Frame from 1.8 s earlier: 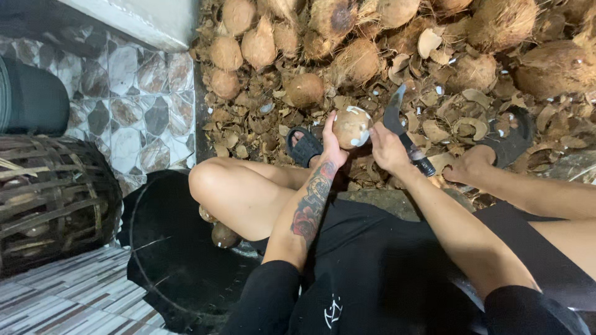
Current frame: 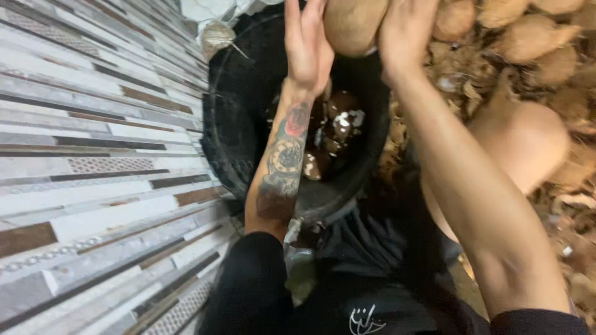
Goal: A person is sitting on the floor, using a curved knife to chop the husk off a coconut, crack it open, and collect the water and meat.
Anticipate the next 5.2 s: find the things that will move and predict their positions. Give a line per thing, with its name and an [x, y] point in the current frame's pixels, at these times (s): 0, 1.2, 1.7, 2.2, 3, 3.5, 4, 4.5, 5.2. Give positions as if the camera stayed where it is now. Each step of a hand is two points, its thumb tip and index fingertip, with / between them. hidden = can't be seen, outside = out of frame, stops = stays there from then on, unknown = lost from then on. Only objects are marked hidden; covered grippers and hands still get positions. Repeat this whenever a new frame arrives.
shelled coconut with white patches: [355, 25] [317, 78] hidden hidden hidden hidden hidden hidden hidden
round brown coconut: [502, 122] [502, 122] [502, 122] [508, 117] [582, 239] [549, 252] [535, 239] [515, 247] [488, 241]
tuft of coconut husk: hidden hidden hidden hidden outside outside outside [562, 261] outside
left hand: outside [280, 29]/[308, 28] outside/[485, 9] [534, 137]/[500, 111] [588, 195]/[572, 199] [595, 255]/[587, 245] [579, 236]/[547, 228] [552, 265]/[540, 238] [516, 237]/[507, 234]
right hand: outside [354, 47]/[349, 46] unknown

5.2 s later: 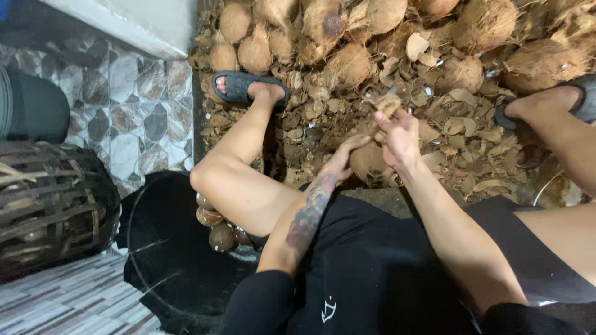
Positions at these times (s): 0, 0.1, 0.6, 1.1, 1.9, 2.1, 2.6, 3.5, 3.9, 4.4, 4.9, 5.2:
round brown coconut: [371, 160] [373, 163] [356, 148] [328, 113] [335, 127] [338, 129] [340, 132] [338, 126] [344, 136] [341, 137] [344, 132] [346, 132]
curved knife with black handle: [392, 138] [392, 138] [392, 138] [388, 129] [436, 168] [380, 166] [370, 168] [394, 190] [406, 134] [394, 155] [379, 162] [385, 162]
tuft of coconut husk: [386, 105] [392, 107] [506, 69] hidden hidden hidden hidden hidden hidden hidden hidden hidden
left hand: [369, 143]/[375, 141] [370, 145]/[377, 147] [337, 131]/[367, 135] [306, 106]/[329, 103] [326, 112]/[340, 115] [327, 114]/[339, 118] [331, 116]/[341, 118] [331, 117]/[331, 118] [331, 116]/[345, 122] [328, 109]/[346, 112] [326, 120]/[340, 121] [334, 117]/[345, 113]
right hand: [377, 115]/[381, 111] [382, 110]/[387, 107] [484, 81]/[491, 71] [390, 162]/[406, 155] [380, 189]/[379, 187] [380, 198]/[382, 202] [375, 204]/[383, 210] [387, 196]/[383, 198] [388, 204]/[394, 210] [394, 187]/[396, 194] [382, 200]/[389, 211] [375, 215]/[377, 226]

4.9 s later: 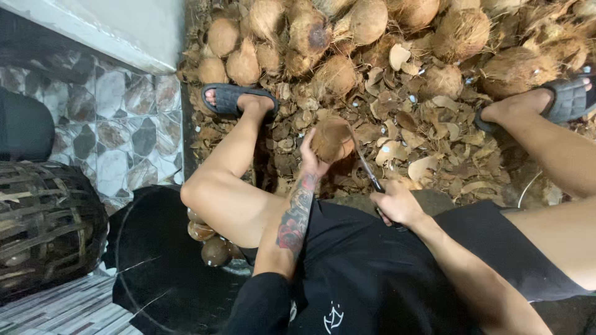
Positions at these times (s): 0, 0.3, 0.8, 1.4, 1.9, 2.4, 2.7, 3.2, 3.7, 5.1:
round brown coconut: [332, 140] [334, 140] [339, 154] [333, 147] [332, 139] [332, 144] [330, 146] [331, 147] [331, 143] [331, 150]
curved knife with black handle: [367, 167] [372, 168] [374, 172] [375, 159] [389, 171] [379, 183] [424, 142] [389, 151] [382, 154] [383, 188]
right hand: [371, 206]/[379, 216] [365, 220]/[368, 231] [379, 212]/[385, 220] [385, 206]/[392, 214] [385, 207]/[390, 217] [376, 209]/[382, 213] [389, 205]/[393, 204] [388, 201]/[395, 205] [387, 205]/[391, 206] [380, 207]/[382, 219]

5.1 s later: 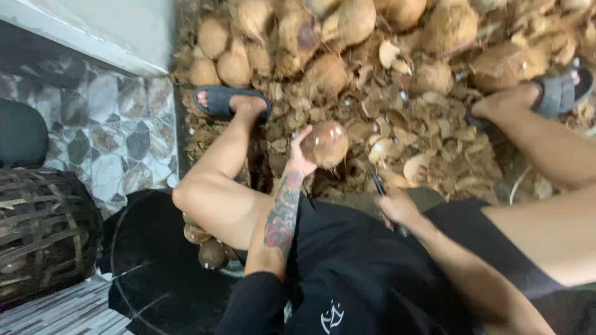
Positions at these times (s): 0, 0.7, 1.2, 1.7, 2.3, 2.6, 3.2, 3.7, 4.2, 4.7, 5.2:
curved knife with black handle: [377, 181] [380, 142] [363, 153] [368, 172] [383, 166] [466, 240] [437, 200] [465, 219] [449, 211] [443, 183] [420, 158]
left hand: [311, 126]/[321, 130] [289, 127]/[309, 122] [304, 128]/[321, 125] [316, 121]/[328, 125] [310, 121]/[325, 121] [312, 125]/[325, 127] [312, 126]/[318, 126] [309, 121]/[322, 127] [314, 128]/[325, 133] [316, 127]/[327, 134] [315, 125]/[322, 129]
right hand: [374, 200]/[377, 212] [386, 198]/[390, 197] [374, 204]/[378, 195] [368, 201]/[372, 202] [378, 200]/[379, 204] [371, 201]/[371, 198] [369, 194]/[373, 199] [371, 194]/[376, 197] [377, 203]/[376, 206] [375, 202]/[376, 197] [381, 195]/[382, 199]

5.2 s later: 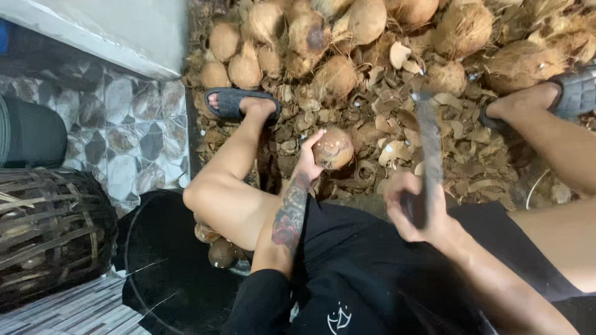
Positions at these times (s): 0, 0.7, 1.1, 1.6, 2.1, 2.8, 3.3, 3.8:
round brown coconut: [332, 149] [335, 143] [337, 137] [332, 142] [334, 143] [331, 139] stops
curved knife with black handle: [429, 163] [437, 213] [366, 165] [383, 177] [388, 180] [357, 166] [379, 168] [368, 171]
left hand: [323, 127]/[331, 132] [325, 123]/[333, 131] [320, 125]/[331, 116] [316, 123]/[327, 126] [320, 126]/[329, 130] [316, 125]/[329, 126] [311, 120]/[328, 123] [310, 123]/[325, 121]
right hand: [389, 199]/[390, 204] [376, 204]/[378, 196] [366, 226]/[370, 228] [386, 210]/[388, 216] [381, 207]/[387, 221] [381, 214]/[385, 218] [381, 207]/[387, 215] [374, 205]/[382, 217]

